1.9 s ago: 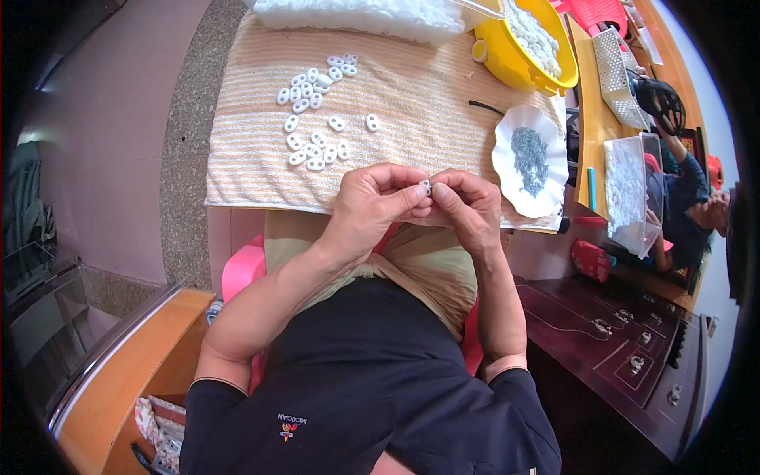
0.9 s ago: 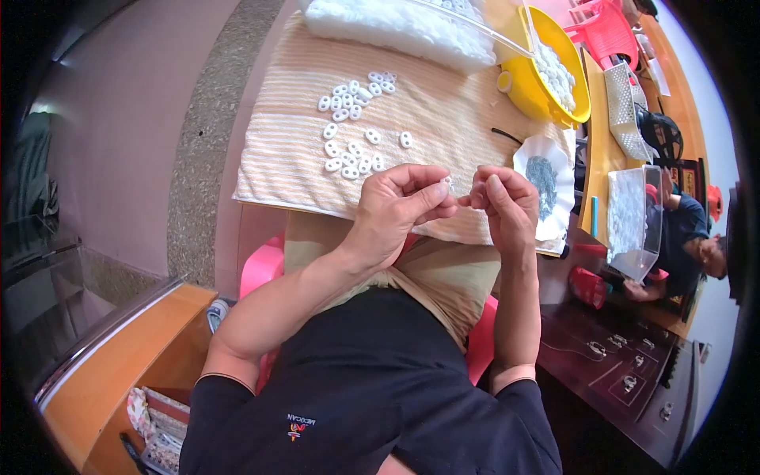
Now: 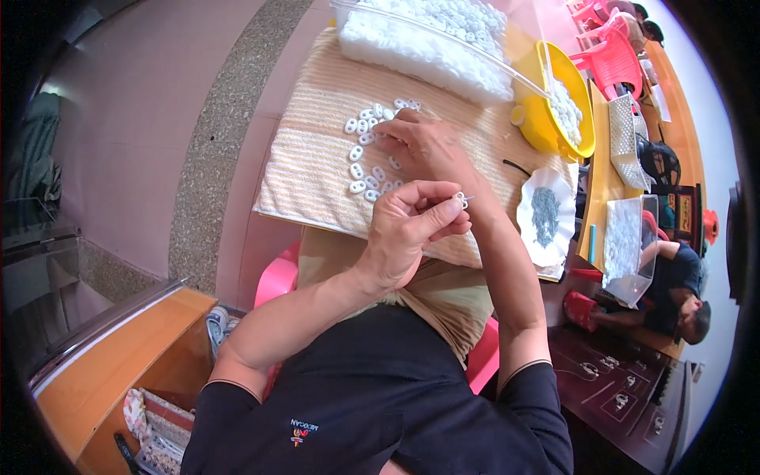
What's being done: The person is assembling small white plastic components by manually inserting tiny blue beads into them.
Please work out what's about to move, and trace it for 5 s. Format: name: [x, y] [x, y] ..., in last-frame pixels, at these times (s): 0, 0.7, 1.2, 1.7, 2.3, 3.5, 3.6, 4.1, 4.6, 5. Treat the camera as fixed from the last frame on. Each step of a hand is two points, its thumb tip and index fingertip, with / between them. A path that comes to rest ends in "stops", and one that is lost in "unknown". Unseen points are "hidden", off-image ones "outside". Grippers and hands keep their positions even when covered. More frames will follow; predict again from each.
small white plastic insert: [461, 199] [458, 200] [449, 195] [447, 197] [447, 201] [452, 209] [451, 208] [451, 209] [455, 213] [461, 215]
white oval two-hole shell: hidden hidden [459, 202] [459, 206] [463, 206] [465, 205] [462, 206] [461, 208] [464, 211] [472, 213]
left hand: [450, 203]/[456, 189] [450, 202]/[455, 190] [441, 200]/[443, 187] [440, 201]/[442, 188] [441, 203]/[442, 192] [447, 210]/[450, 201] [449, 210]/[450, 203] [449, 208]/[450, 204] [449, 212]/[451, 205] [456, 211]/[455, 209]
right hand: [391, 144]/[385, 133] [419, 156]/[418, 140] [459, 205]/[455, 192] [458, 216]/[449, 196] [460, 219]/[453, 199] [463, 217]/[458, 195] [460, 218]/[456, 196] [458, 221]/[454, 198] [459, 223]/[455, 200] [468, 224]/[460, 201]

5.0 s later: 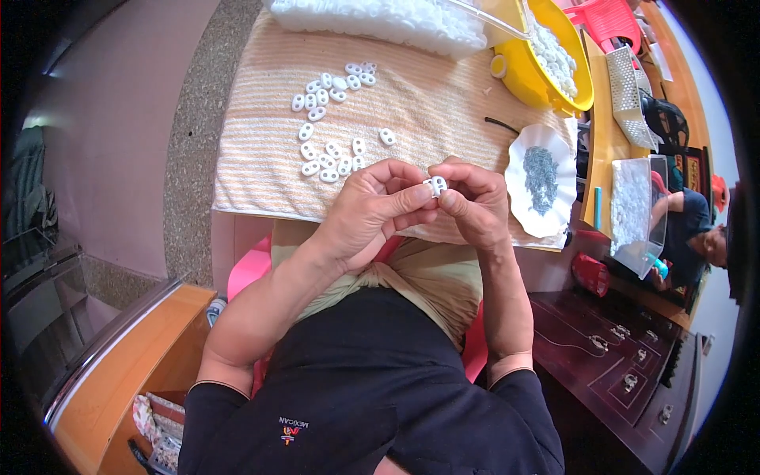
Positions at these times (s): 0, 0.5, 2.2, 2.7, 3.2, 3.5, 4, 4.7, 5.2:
left hand: [422, 184]/[423, 181] [423, 196]/[415, 197] [419, 177]/[416, 185] stops
right hand: [440, 197]/[430, 171] [437, 208]/[428, 179] [389, 106]/[389, 93] [333, 119]/[327, 108] [340, 108]/[342, 94] [339, 96]/[339, 86] [348, 94]/[350, 79] [372, 86]/[373, 75] [380, 78]/[381, 65]

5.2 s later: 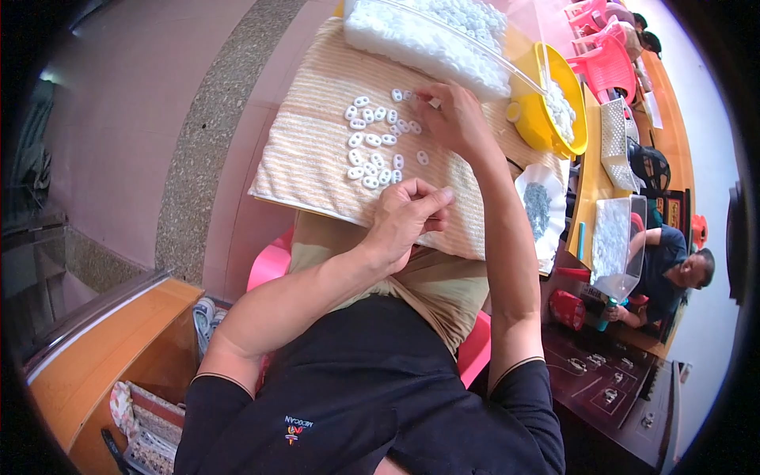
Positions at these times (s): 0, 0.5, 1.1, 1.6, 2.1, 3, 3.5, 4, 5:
small white plastic insert: hidden [408, 108] [433, 127] [453, 184] [457, 208] [458, 213] stops
left hand: [446, 190]/[442, 199] [445, 190]/[441, 199] [444, 190]/[440, 198] [449, 191]/[443, 191] [455, 208]/[455, 208] [455, 216]/[458, 205] stops
right hand: [419, 107]/[420, 96] [413, 109]/[417, 104] [441, 132]/[444, 127] [459, 186]/[457, 184] [465, 210]/[456, 202] [524, 241]/[531, 232] [512, 234]/[527, 222] stops

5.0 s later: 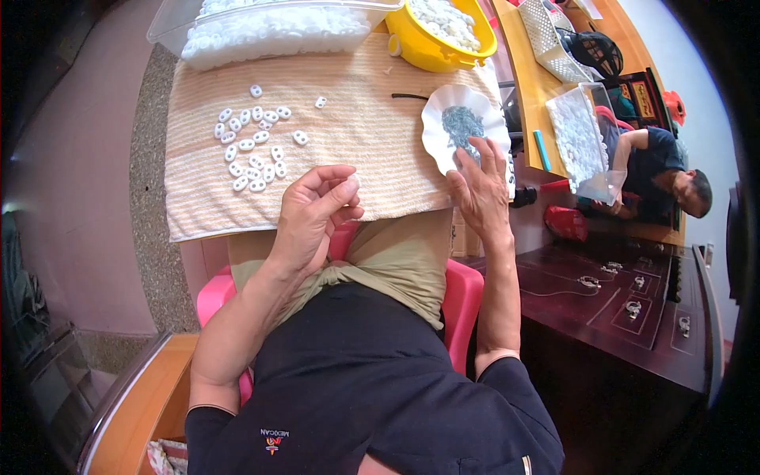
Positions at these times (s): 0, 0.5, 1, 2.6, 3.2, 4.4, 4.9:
right hand: [451, 173]/[463, 153] [446, 178]/[457, 159] [442, 176]/[448, 165] [372, 178]/[363, 175] [369, 184]/[363, 181] [372, 179]/[364, 174] [373, 179]/[365, 175]

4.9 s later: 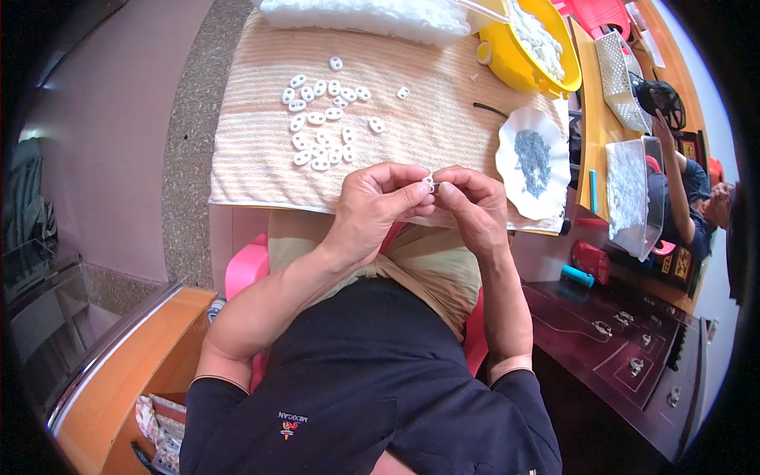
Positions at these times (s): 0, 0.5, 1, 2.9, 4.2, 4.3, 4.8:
small white plastic insert: [429, 183] [424, 175] [426, 174] [403, 157] [405, 162] stops
white oval two-hole shell: [375, 125] [375, 125] [374, 123] [407, 141] [423, 161] stops
tiny blue-grey metal spring: hidden [433, 173] [435, 172] [413, 152] hidden hidden hidden
left hand: [422, 183]/[426, 176] [414, 178]/[419, 165] [414, 177]/[420, 163] [394, 161]/[395, 150] [398, 165]/[399, 154] stops
right hand: [443, 186]/[435, 179] [450, 154]/[445, 152] [385, 135]/[388, 125] [416, 150]/[410, 137] [423, 173]/[419, 148] stops

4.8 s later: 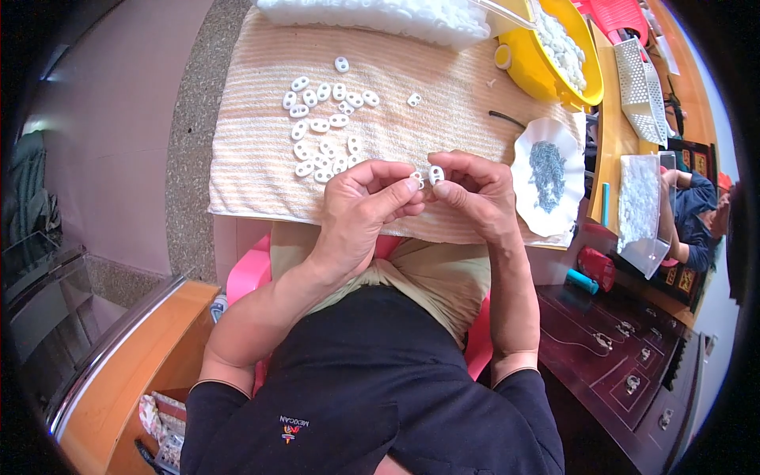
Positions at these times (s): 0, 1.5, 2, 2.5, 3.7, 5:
small white plastic insert: [417, 179] [424, 187] [431, 188] [431, 199] hidden hidden
white oval two-hole shell: [436, 175] [432, 184] [439, 186] [439, 197] hidden hidden
left hand: [411, 182]/[412, 172] [415, 186]/[420, 179] [420, 188]/[423, 180] [423, 198]/[421, 197] [445, 218]/[443, 212] [465, 281]/[462, 275]
right hand: [437, 188]/[431, 159] [433, 197]/[425, 171] [442, 197]/[432, 171] [438, 210]/[429, 182] [573, 77]/[581, 60] [360, 112]/[361, 106]

